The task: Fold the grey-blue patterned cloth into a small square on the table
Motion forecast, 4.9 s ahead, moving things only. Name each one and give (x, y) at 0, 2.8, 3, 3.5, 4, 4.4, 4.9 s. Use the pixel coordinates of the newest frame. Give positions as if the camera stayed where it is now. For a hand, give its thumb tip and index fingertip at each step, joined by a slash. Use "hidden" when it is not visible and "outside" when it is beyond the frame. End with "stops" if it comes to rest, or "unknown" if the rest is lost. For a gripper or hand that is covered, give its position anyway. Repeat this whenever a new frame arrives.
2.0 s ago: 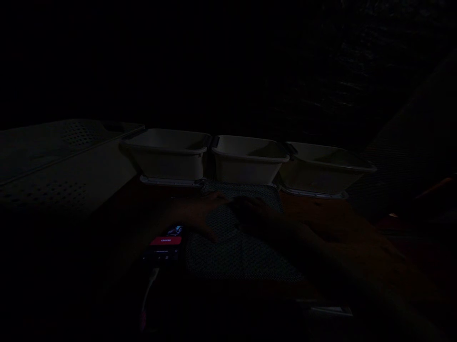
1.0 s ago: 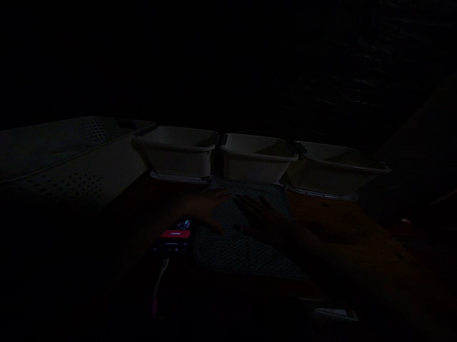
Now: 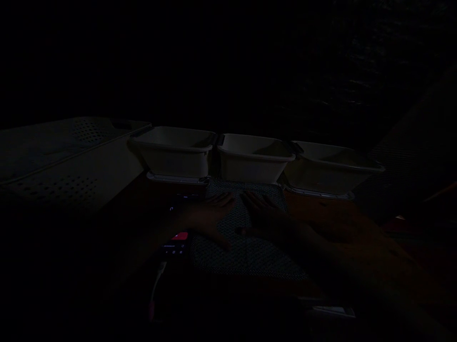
left hand: (227, 248)/(235, 200) (209, 255)/(233, 203) (209, 258)/(234, 205) (218, 240)/(234, 201) (227, 218)/(233, 196) stops
right hand: (242, 233)/(243, 195) (281, 226)/(279, 213) (281, 223)/(280, 213) unknown

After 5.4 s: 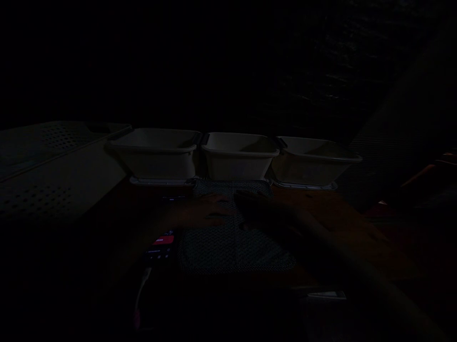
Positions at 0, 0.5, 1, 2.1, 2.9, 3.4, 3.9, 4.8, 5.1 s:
left hand: (224, 223)/(237, 216) (223, 221)/(235, 213) (202, 187)/(210, 183) (199, 180)/(200, 179) (199, 180)/(199, 179) (195, 178)/(197, 174) (196, 180)/(198, 175) (196, 180)/(201, 177) (191, 178)/(201, 174)
right hand: (244, 227)/(236, 198) (260, 194)/(253, 182) (265, 188)/(260, 180) (272, 186)/(268, 183) (275, 184)/(272, 181) (274, 186)/(270, 184) (269, 184)/(265, 178) (204, 185)/(207, 184) (200, 188)/(206, 185)

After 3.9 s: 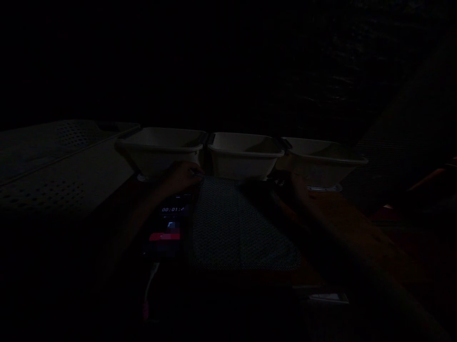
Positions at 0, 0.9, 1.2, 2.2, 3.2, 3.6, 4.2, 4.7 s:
left hand: (201, 178)/(203, 174) (201, 179)/(206, 175) (196, 177)/(206, 173) (206, 184)/(206, 185) stops
right hand: (273, 184)/(268, 178) (208, 184)/(212, 183) (205, 186)/(210, 184) (209, 186)/(210, 179) (207, 185)/(212, 180) (210, 184)/(212, 181) (211, 183)/(212, 178) (206, 190)/(209, 175)

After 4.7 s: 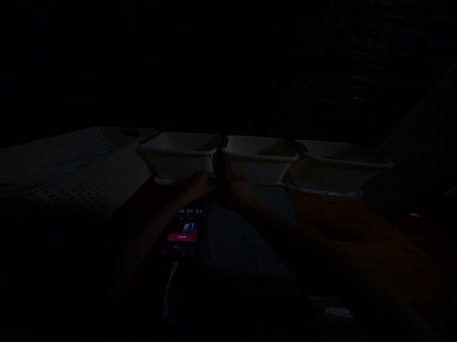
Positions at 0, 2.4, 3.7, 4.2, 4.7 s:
right hand: (219, 193)/(222, 178) (272, 188)/(271, 188) unknown

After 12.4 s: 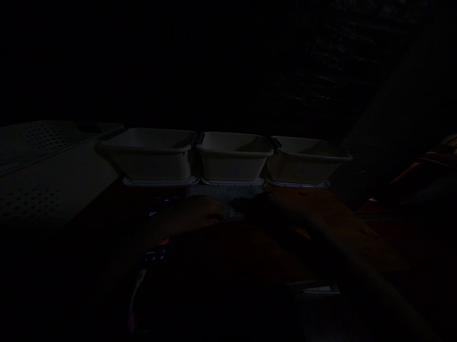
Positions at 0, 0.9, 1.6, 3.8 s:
left hand: (218, 220)/(225, 223) (195, 187)/(203, 187) (193, 192)/(197, 190) (196, 216)/(202, 208)

